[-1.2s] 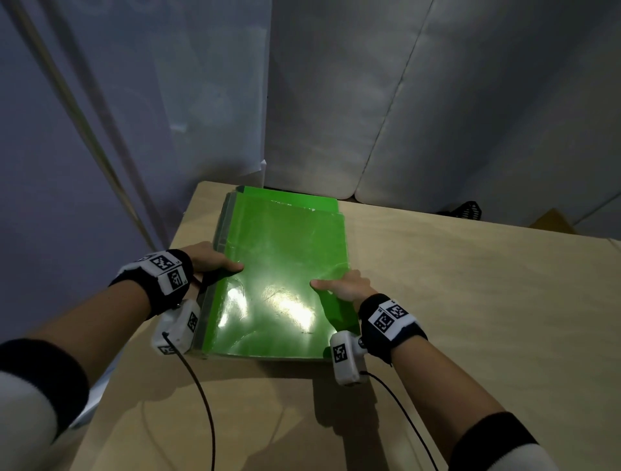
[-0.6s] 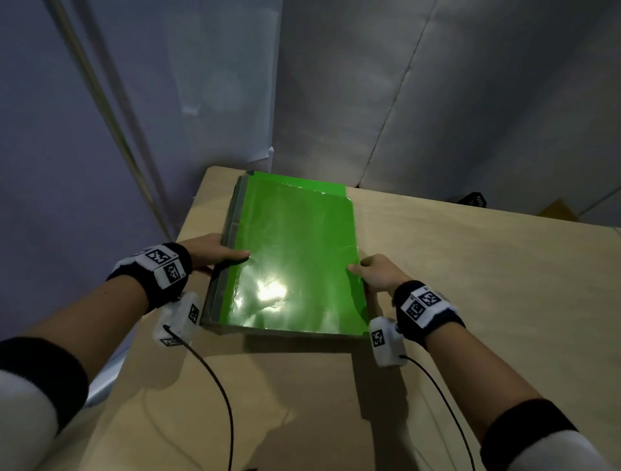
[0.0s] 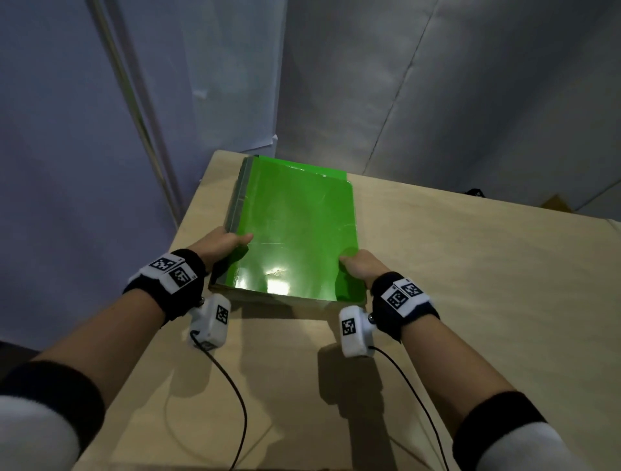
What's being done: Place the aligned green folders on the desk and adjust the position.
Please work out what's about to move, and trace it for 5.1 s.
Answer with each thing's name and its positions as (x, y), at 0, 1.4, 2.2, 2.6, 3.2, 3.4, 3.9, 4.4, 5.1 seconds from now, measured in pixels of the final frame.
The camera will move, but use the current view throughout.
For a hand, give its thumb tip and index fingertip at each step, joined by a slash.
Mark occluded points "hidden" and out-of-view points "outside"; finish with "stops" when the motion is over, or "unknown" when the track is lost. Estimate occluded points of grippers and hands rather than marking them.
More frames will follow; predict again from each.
left hand: (254, 236)/(244, 252) (238, 303)/(215, 262) (256, 222)/(236, 242) (247, 215)/(243, 224) (253, 301)/(232, 224) (245, 314)/(233, 231) (241, 304)/(229, 242) (240, 237)/(235, 255) (235, 254)/(244, 259)
right hand: (339, 256)/(342, 267) (347, 319)/(351, 301) (351, 253)/(352, 261) (342, 228)/(344, 232) (336, 288)/(352, 242) (341, 321)/(356, 251) (337, 314)/(355, 261) (349, 263)/(361, 259) (354, 258)/(351, 265)

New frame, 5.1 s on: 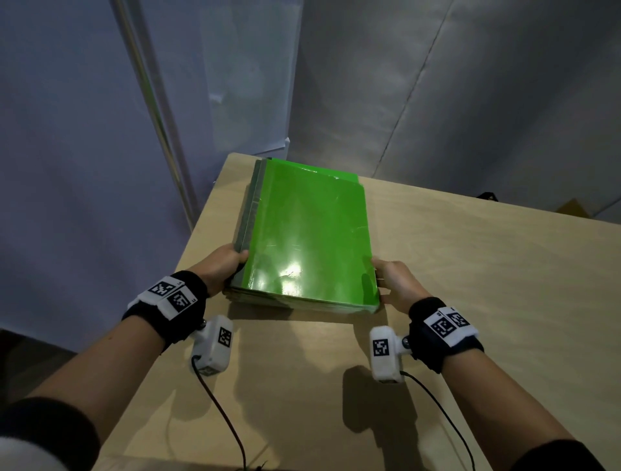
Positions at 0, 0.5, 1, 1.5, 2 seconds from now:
left hand: (248, 255)/(257, 260) (244, 253)/(253, 254) (248, 247)/(252, 261) (241, 243)/(230, 235) (247, 243)/(241, 251)
right hand: (366, 261)/(362, 268) (367, 276)/(360, 276) (366, 275)/(359, 278) (364, 265)/(366, 275) (369, 282)/(362, 286)

